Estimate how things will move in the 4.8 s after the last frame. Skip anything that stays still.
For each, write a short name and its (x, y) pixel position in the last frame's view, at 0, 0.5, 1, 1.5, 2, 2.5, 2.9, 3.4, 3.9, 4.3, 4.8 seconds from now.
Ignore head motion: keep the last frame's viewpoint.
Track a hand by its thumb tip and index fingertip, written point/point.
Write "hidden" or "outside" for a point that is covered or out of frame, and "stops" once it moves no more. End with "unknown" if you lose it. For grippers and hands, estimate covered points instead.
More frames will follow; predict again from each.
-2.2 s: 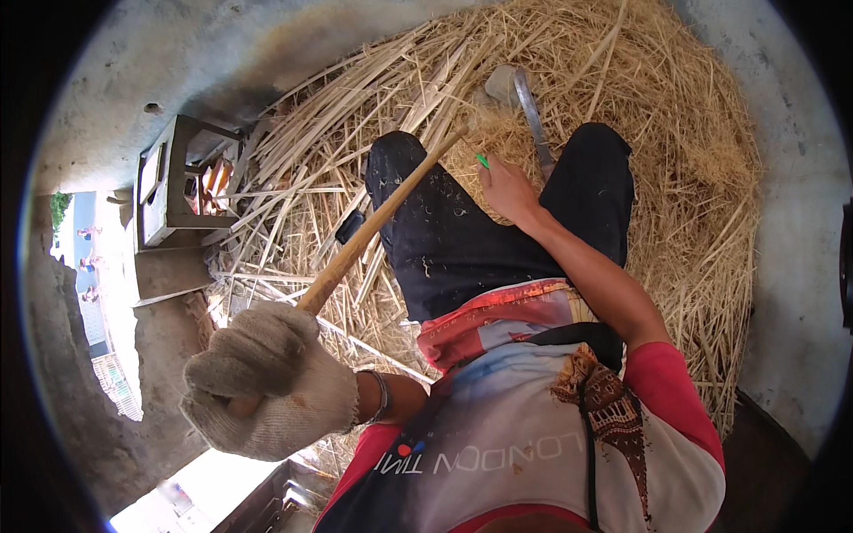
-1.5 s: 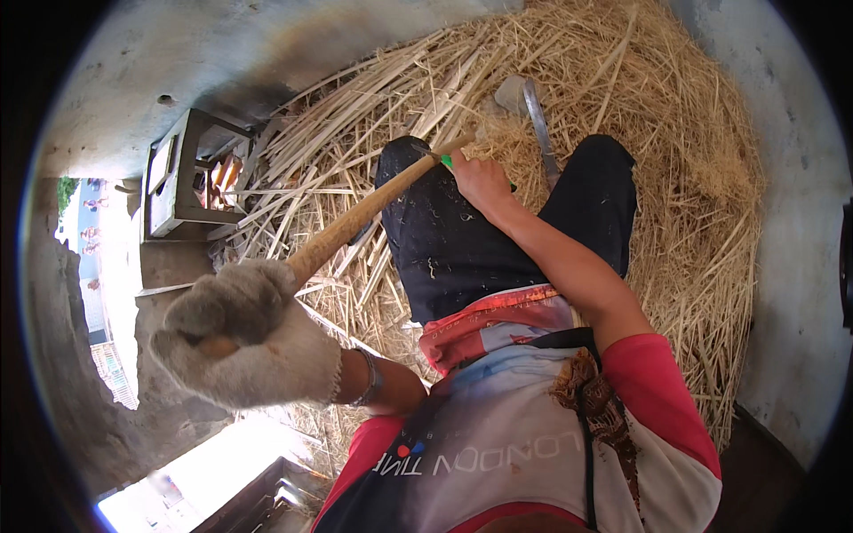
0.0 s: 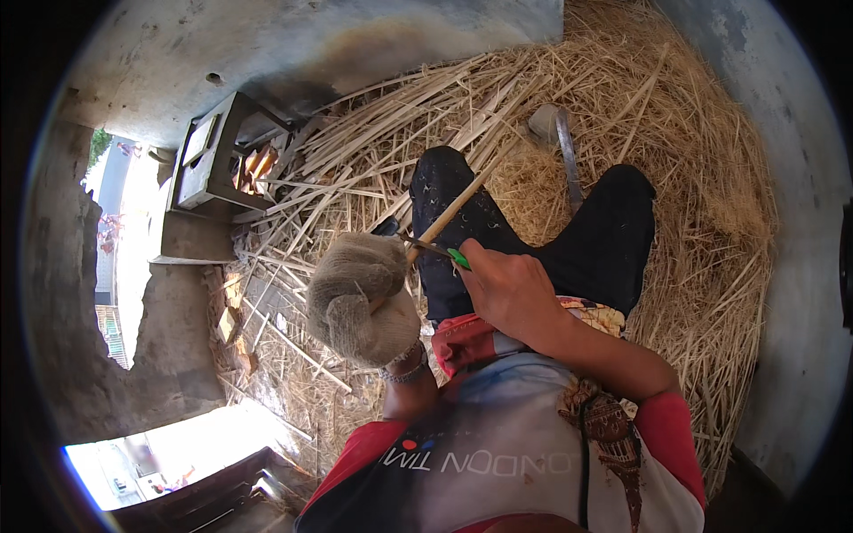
long bamboo stick: (452, 212) (476, 201) (457, 213) (467, 203) (464, 213) (477, 201) (474, 209) (483, 202) (483, 207) (487, 206) (481, 216)
small green-handled knife: (456, 257) (466, 257) (469, 259) (471, 237) (488, 216) (464, 263) (499, 224) (465, 250) (497, 213) (460, 254) (490, 214)
left hand: (340, 300)/(371, 272) (383, 318)/(411, 278) (322, 288)/(341, 249) (356, 282)/(345, 260) (376, 279)/(351, 269) (386, 265)/(360, 260) (398, 257)/(368, 252) (405, 247)/(373, 246) (417, 255)/(377, 247) (426, 259)/(390, 238) (425, 265)/(386, 245)
right hand: (461, 272)/(473, 265) (473, 262)/(489, 255) (469, 273)/(488, 269) (467, 255)/(488, 251) (480, 246)/(495, 242) (467, 285)/(487, 277) (494, 252)/(509, 250) (475, 260)/(491, 255) (499, 240)/(510, 238) (490, 262)/(500, 251) (491, 235)/(505, 230)

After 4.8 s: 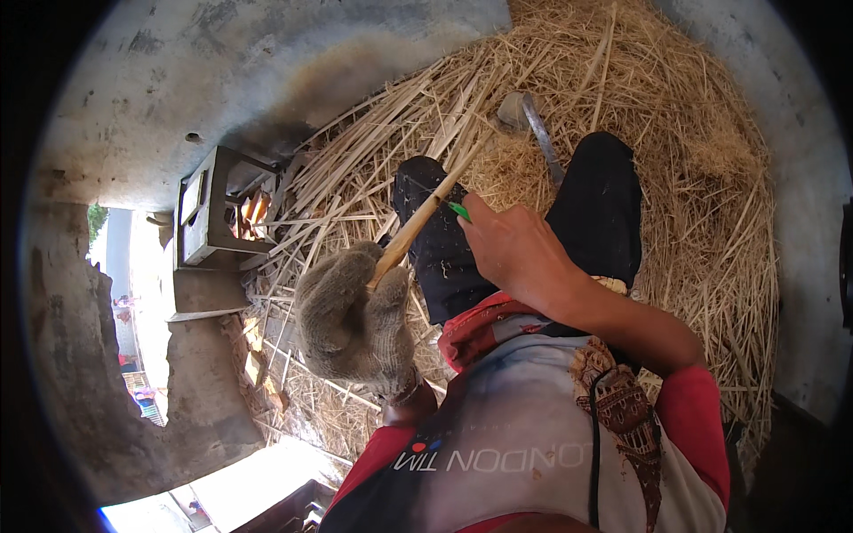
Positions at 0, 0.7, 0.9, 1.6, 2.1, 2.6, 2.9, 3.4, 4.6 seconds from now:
long bamboo stick: (425, 212) (422, 204) (420, 199) (419, 196) (412, 197) (415, 193) (422, 191) (412, 185) (409, 187)
small green-handled knife: (457, 209) (462, 211) (461, 201) (440, 225) (445, 216) (458, 200) (474, 187) (437, 212) (463, 183)
left hand: (382, 268)/(345, 257) (390, 256)/(341, 250) (379, 255)/(334, 249) (363, 239)/(341, 240) (357, 247)/(353, 247) (364, 235)/(360, 238) (393, 243)/(346, 233) (367, 228)/(338, 225) (370, 226)/(336, 229)
right hand: (462, 230)/(476, 222) (464, 234)/(475, 224) (457, 224)/(471, 218) (449, 233)/(462, 225) (444, 234)/(459, 231) (456, 213)/(469, 210) (470, 203)/(482, 198) (447, 217)/(459, 214) (457, 198)/(467, 196)

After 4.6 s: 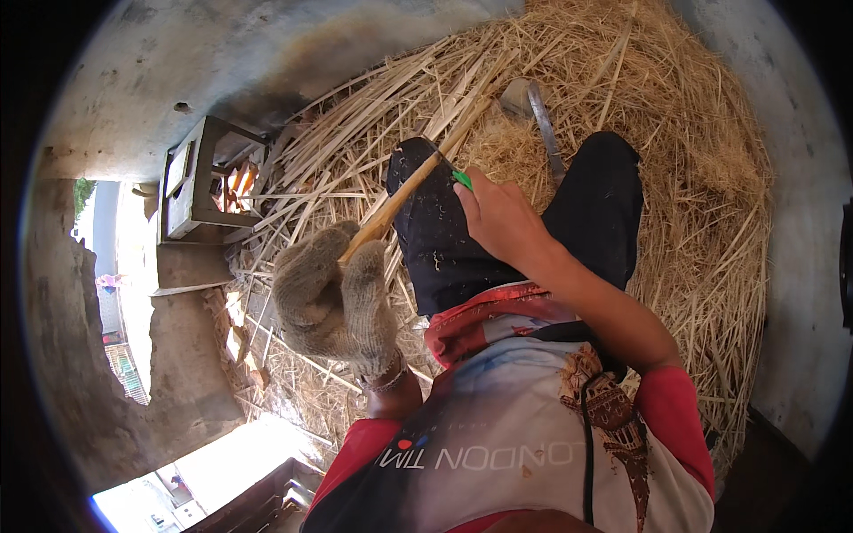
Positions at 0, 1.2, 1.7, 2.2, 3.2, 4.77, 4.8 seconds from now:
long bamboo stick: (407, 191) (405, 177) (407, 180) (415, 180) (403, 162) (386, 139) (382, 138)
small green-handled knife: (460, 177) (515, 154) (450, 188) (466, 170) (484, 144) (461, 150) (466, 144)
left hand: (361, 235)/(322, 233) (348, 251)/(306, 243) (375, 259)/(333, 251) (375, 253)/(340, 243) (326, 224)/(306, 207) (270, 194)/(250, 175) (263, 191)/(245, 173)
right hand: (454, 194)/(464, 191) (512, 165)/(521, 170) (448, 207)/(462, 203) (463, 183)/(475, 181) (478, 156)/(488, 159) (454, 161)/(466, 165) (455, 156)/(467, 159)

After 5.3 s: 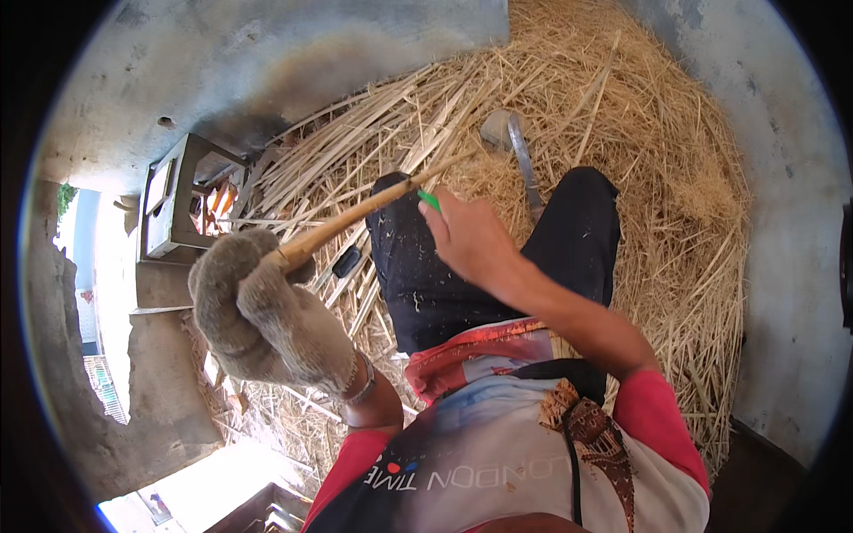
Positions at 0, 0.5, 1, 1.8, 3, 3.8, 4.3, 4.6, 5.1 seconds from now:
long bamboo stick: (365, 208) (357, 194) (378, 176) (403, 173) (420, 185) (431, 181) (433, 191) (429, 206) (414, 200)
small green-handled knife: (428, 199) (440, 182) (462, 171) (462, 174) (469, 167) (478, 169) (521, 143) (486, 174) (507, 159)
left hand: (255, 258)/(231, 239) (244, 230)/(224, 217) (252, 222)/(250, 198) (245, 220)/(274, 206) (300, 230)/(287, 206) (262, 222)/(304, 213) (242, 238)/(261, 228) (240, 247)/(275, 234) (191, 285)/(253, 286)
right hand: (430, 206)/(440, 208) (438, 199)/(449, 201) (464, 181)/(477, 182) (461, 184)/(470, 186) (478, 179)/(484, 170) (482, 178)/(487, 171) (519, 152)/(525, 145) (487, 183)/(492, 181) (509, 173)/(515, 169)

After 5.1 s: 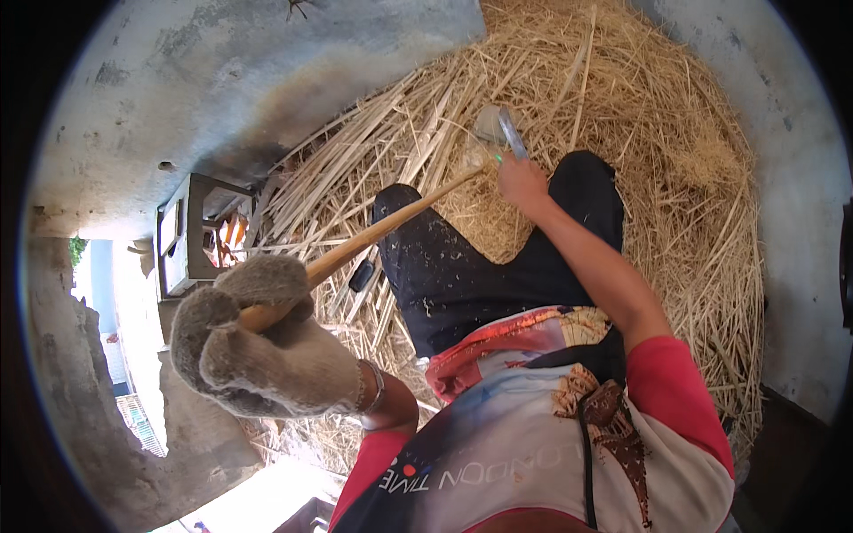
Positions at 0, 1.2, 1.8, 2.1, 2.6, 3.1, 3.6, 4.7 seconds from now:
long bamboo stick: (381, 229) (404, 264) (416, 258) (402, 264) (410, 273) (418, 266) (412, 265) (402, 265)
small green-handled knife: (497, 157) (450, 236) (530, 200) (457, 228) (449, 290) (487, 227) (455, 260) (467, 237)
left hand: (204, 332)/(255, 326) (276, 399)/(311, 387) (250, 427)/(299, 387) (245, 410)/(284, 373) (298, 370)/(329, 383) (316, 334)/(357, 376) (281, 387)/(337, 396) (250, 386)/(309, 386)
right hand: (502, 171)/(507, 166) (455, 254)/(466, 248) (511, 203)/(520, 198) (455, 241)/(464, 235) (455, 281)/(469, 278) (480, 240)/(492, 241) (457, 264)/(470, 260) (467, 245)/(478, 242)

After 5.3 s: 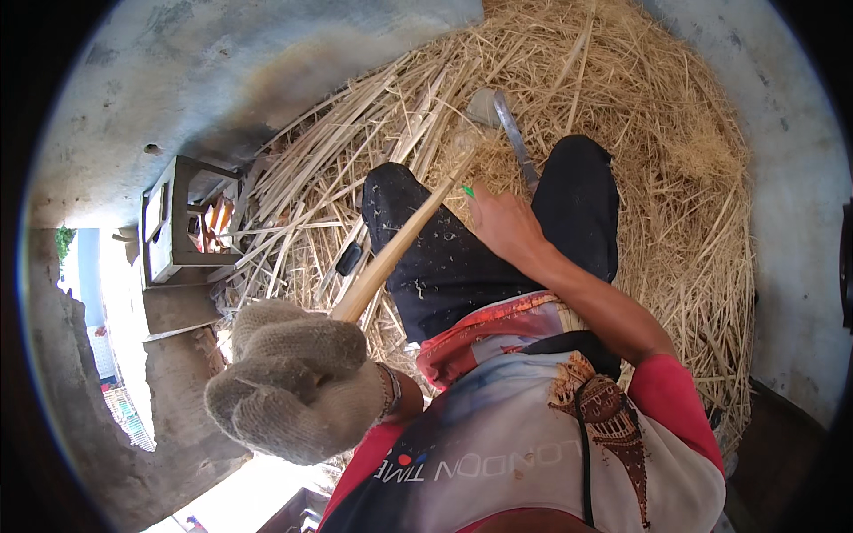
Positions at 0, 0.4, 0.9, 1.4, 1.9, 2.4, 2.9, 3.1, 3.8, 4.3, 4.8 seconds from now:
long bamboo stick: (399, 245) (392, 237) (392, 231) (381, 236) (370, 228) (367, 216) (364, 218) (345, 224) (377, 232) stops
small green-handled knife: (468, 192) (451, 204) (464, 196) (441, 210) (469, 195) (468, 182) (450, 175) (439, 175) (457, 154) (485, 144) (470, 187)
left hand: (235, 372)/(291, 365) (208, 367)/(262, 346) (192, 375)/(260, 357) (194, 375)/(245, 346) (209, 313)/(210, 326) (189, 316)/(202, 302) (197, 293)/(197, 274) (185, 288)/(190, 268) (257, 340)/(231, 307) (271, 409)/(231, 321) (272, 476)/(288, 347)
right hand: (464, 203)/(475, 201) (457, 212)/(468, 210) (459, 204)/(471, 204) (448, 215)/(457, 212) (463, 201)/(471, 202) (464, 195)/(472, 187) (457, 191)/(460, 182) (452, 191)/(455, 178) (442, 160)/(446, 162) (472, 153)/(474, 155) (473, 201)/(476, 194)

